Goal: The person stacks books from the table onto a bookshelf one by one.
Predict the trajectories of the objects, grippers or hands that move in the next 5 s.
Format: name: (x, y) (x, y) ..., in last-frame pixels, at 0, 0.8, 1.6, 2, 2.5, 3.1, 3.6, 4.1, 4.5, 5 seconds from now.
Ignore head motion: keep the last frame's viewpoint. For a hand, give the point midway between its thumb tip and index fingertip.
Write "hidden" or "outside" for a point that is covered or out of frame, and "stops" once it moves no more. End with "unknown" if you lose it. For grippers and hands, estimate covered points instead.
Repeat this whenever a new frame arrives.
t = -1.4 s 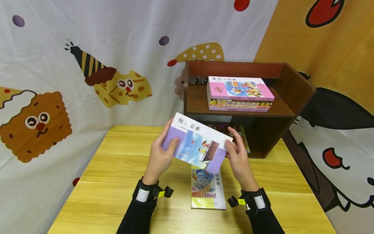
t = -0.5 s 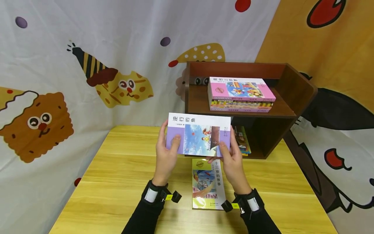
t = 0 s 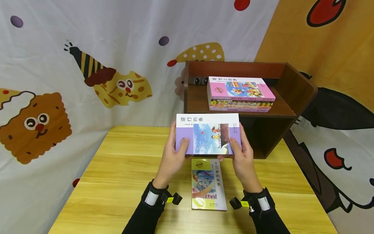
purple and white book: (208, 135) (239, 102) (247, 96) (247, 94) (243, 90) (242, 87) stops
left hand: (184, 129) (213, 93) (225, 98) (223, 97) (223, 93) (224, 95) (222, 97) (222, 97) (219, 96) (207, 117)
right hand: (239, 131) (270, 99) (277, 101) (275, 100) (269, 95) (267, 93) (267, 92) (267, 92) (272, 94) (249, 127)

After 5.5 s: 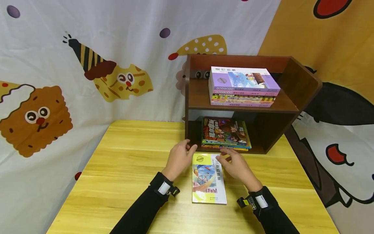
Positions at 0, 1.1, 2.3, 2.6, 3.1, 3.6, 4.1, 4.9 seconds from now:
yellow and white book: (208, 177) (209, 178) (203, 173) (199, 165) (198, 155) (198, 153) (205, 151) (204, 157)
left hand: (196, 144) (200, 166) (200, 155) (194, 148) (190, 137) (188, 136) (184, 133) (191, 138)
right hand: (221, 154) (216, 164) (222, 158) (222, 156) (216, 150) (209, 156) (218, 151) (217, 153)

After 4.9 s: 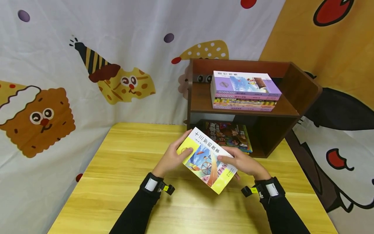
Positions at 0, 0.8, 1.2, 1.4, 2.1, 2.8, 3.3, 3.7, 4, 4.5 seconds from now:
yellow and white book: (207, 159) (203, 149) (203, 143) (206, 145) (225, 148) (228, 147) (228, 147) (227, 143) (227, 141) (226, 137)
left hand: (193, 140) (184, 135) (181, 134) (184, 136) (205, 139) (210, 141) (211, 150) (213, 152) (213, 150) (212, 147)
right hand: (219, 156) (234, 144) (237, 147) (236, 148) (252, 149) (251, 147) (249, 154) (247, 151) (246, 149) (245, 146)

